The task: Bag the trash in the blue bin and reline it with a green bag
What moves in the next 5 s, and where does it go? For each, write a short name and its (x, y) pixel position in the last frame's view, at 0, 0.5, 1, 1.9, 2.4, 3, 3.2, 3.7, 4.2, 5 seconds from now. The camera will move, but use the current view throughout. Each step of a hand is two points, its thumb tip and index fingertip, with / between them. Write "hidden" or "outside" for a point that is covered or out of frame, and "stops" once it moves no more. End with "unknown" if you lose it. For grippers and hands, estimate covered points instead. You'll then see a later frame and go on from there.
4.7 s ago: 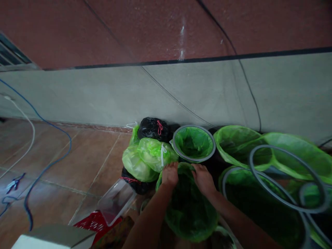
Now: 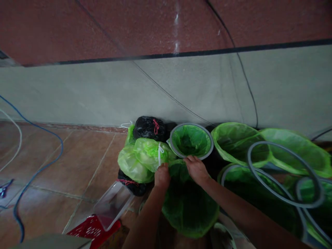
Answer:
green bin liner bag: (189, 201) (187, 204) (184, 208) (181, 207) (183, 199) (179, 195) (179, 194) (181, 196) stops
right hand: (188, 164)/(184, 163) (203, 174)/(202, 170) (201, 182)/(199, 183) (201, 195)/(202, 187) (212, 197)/(205, 196) (212, 195)/(203, 195) (211, 196)/(205, 195) (214, 202)/(206, 199) (205, 175)/(201, 173) (217, 201)/(215, 190)

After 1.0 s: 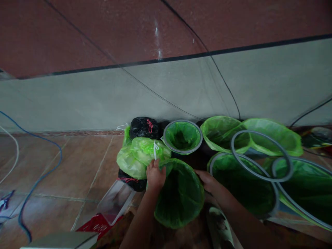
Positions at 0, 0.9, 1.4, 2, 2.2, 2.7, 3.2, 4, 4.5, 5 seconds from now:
green bin liner bag: (178, 194) (176, 194) (177, 188) (174, 184) (174, 184) (175, 185) (177, 187) (177, 185) stops
left hand: (163, 168)/(159, 161) (178, 165)/(180, 164) (164, 161)/(163, 157) (190, 173)/(189, 175) (191, 177)/(193, 179) (181, 168)/(182, 169) (186, 159)/(186, 160) (176, 179)/(176, 170) (189, 202)/(189, 203) (188, 195)/(188, 196)
right hand: (192, 171)/(190, 172) (192, 182)/(193, 175) (201, 182)/(196, 182) (202, 181)/(195, 182) (201, 181)/(196, 182) (203, 186)/(197, 185) (195, 164)/(192, 163) (205, 185)/(204, 176) unknown

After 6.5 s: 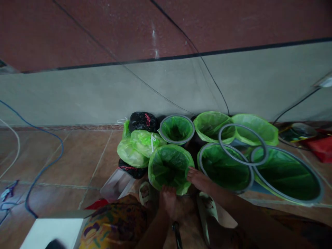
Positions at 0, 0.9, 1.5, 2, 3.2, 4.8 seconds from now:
gray plastic bin rim ring: (243, 145) (243, 145) (243, 145) (243, 145) (243, 145) (231, 135)
left hand: (172, 192)/(175, 193) (154, 179)/(153, 180) (156, 170)/(143, 169) (151, 154)/(152, 155) (154, 160)/(153, 159) (183, 155)/(179, 152)
right hand: (189, 181)/(188, 186) (175, 194)/(169, 192) (168, 182)/(165, 175) (163, 149)/(160, 150) unknown

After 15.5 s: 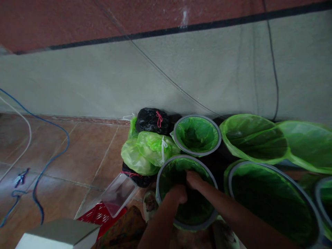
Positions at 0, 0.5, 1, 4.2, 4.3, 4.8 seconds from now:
green bin liner bag: hidden hidden (186, 192) (182, 191) (184, 190) (184, 185)

